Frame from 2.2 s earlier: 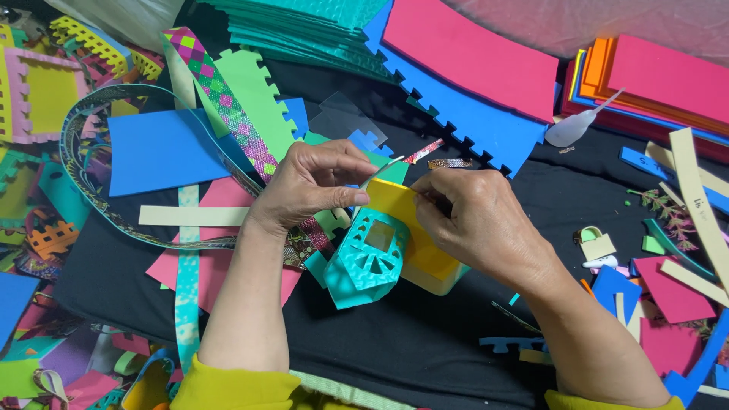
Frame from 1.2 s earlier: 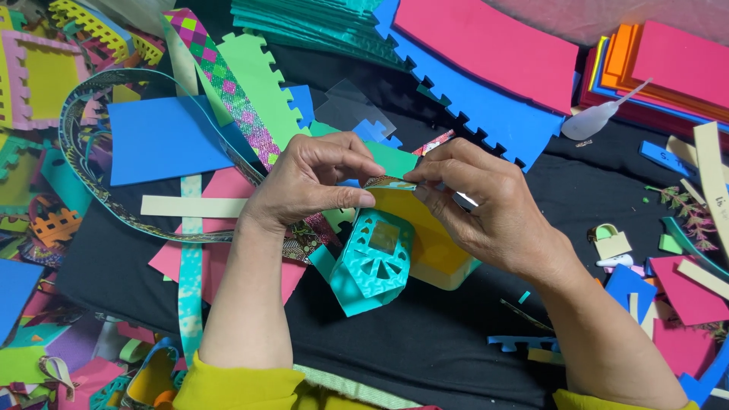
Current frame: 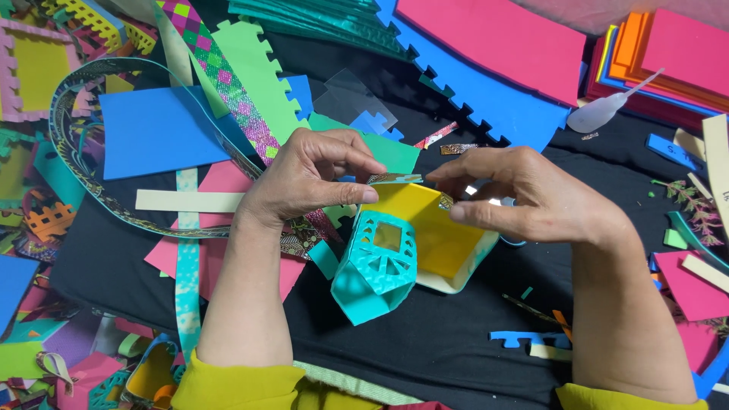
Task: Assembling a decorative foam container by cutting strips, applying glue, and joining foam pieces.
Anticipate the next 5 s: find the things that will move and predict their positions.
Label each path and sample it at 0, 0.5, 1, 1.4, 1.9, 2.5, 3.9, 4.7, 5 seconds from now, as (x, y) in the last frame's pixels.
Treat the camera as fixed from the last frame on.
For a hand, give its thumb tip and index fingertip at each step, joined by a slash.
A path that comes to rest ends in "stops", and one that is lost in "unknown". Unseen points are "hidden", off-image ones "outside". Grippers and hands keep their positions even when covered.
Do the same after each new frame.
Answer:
yellow foam tray with teal house: (404, 245) (419, 255) (424, 254) (422, 252) (428, 249) (433, 252) (439, 216) (401, 219) (386, 212)
left hand: (378, 194)/(386, 174) (379, 219)/(391, 190) (387, 233)/(399, 199) (388, 229)/(399, 198) (401, 234)/(405, 208) (405, 252)/(412, 223) (392, 173)/(394, 106) (388, 148)/(392, 114) (360, 158)/(363, 95)
right hand: (456, 212)/(426, 182) (495, 237)/(446, 191) (510, 229)/(440, 195) (512, 224)/(432, 194) (507, 207)/(446, 174) (521, 214)/(455, 179) (494, 161)/(466, 141) (446, 190)/(422, 149) (472, 261)/(442, 181)

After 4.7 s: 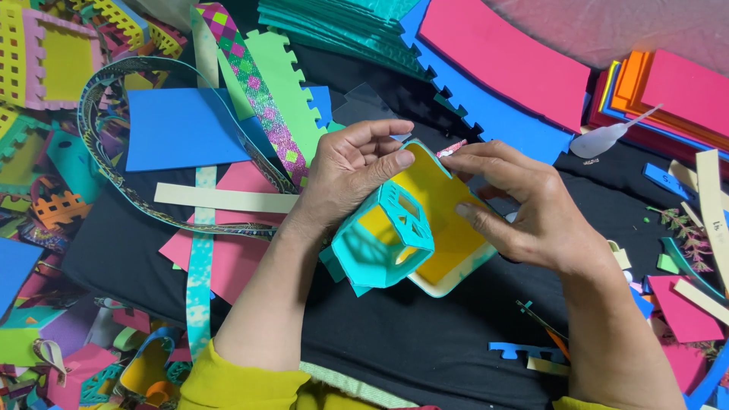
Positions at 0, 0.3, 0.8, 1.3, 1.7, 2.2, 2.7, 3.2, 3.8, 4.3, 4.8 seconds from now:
yellow foam tray with teal house: (416, 225) (403, 218) (402, 185) (368, 125) (398, 189) (401, 205) (399, 196) (422, 233) (434, 228) (433, 219) (425, 222)
left hand: (409, 159)/(413, 127) (382, 166)/(388, 108) (319, 137)/(342, 73) (298, 129)/(342, 87) (340, 147)/(386, 132) (369, 151)/(407, 158) (366, 145)/(400, 159) (416, 240)/(438, 169) (416, 250)/(401, 236) (413, 292)/(420, 276) (405, 234)/(406, 231)
right hand: (461, 201)/(441, 162) (483, 269)/(456, 193) (480, 205)/(460, 177) (460, 238)/(460, 166) (500, 221)/(512, 132) (476, 240)/(463, 218) (475, 239)/(466, 209) (505, 256)/(469, 152) (496, 240)/(464, 157) (518, 214)/(488, 172) (529, 197)/(510, 155)

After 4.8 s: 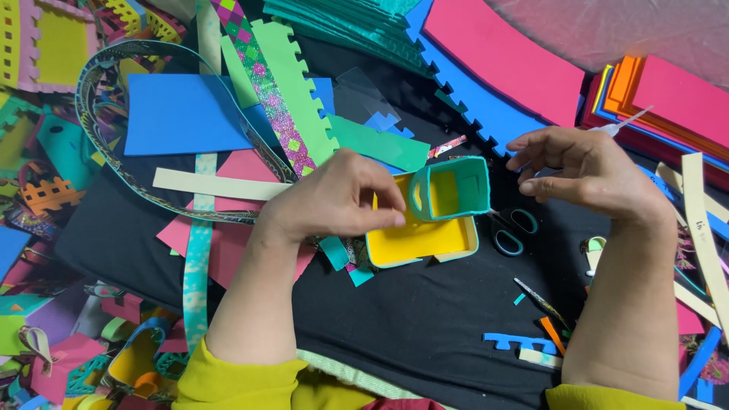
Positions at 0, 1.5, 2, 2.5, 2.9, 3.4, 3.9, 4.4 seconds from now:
clear plastic sheet: (367, 100) (367, 100) (367, 100) (367, 100) (367, 100) (367, 100) (374, 93) (406, 89)
right hand: (524, 191)/(506, 150) (547, 135)/(552, 129) (550, 137)/(554, 134) (543, 148)/(554, 138) (547, 175)/(551, 166) (555, 173)/(551, 171) (557, 166)/(571, 165) (560, 163)/(583, 127)

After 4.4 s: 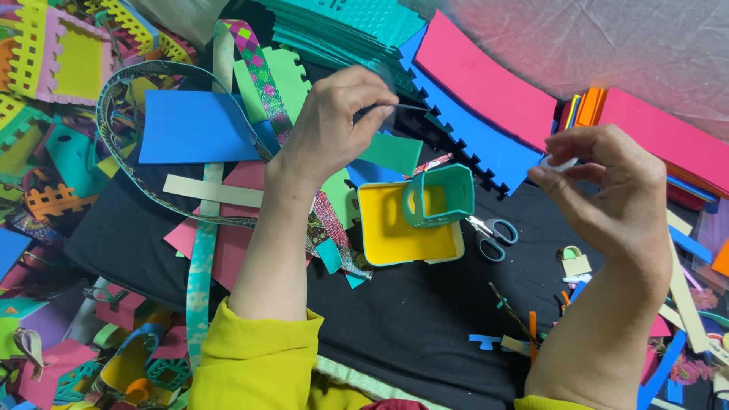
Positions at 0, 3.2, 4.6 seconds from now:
green textured foam strip: (385, 151) (514, 158) (293, 100)
clear plastic sheet: (399, 108) (562, 205) (562, 205)
long cream strip with handwriting: (686, 296) (686, 296) (682, 252)
left hand: (397, 112)/(400, 102) (543, 225)/(570, 148) (253, 85)/(298, 67)
right hand: (531, 175)/(549, 145) (717, 126)/(728, 124) (660, 228)/(665, 224)

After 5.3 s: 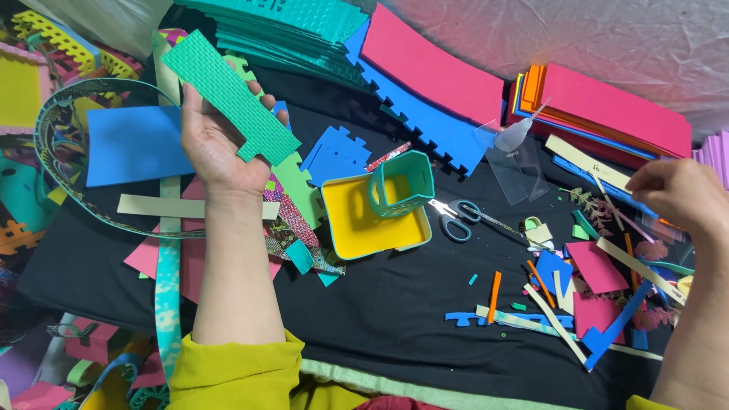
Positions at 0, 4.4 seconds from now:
right hand: (638, 194)/(630, 189) outside

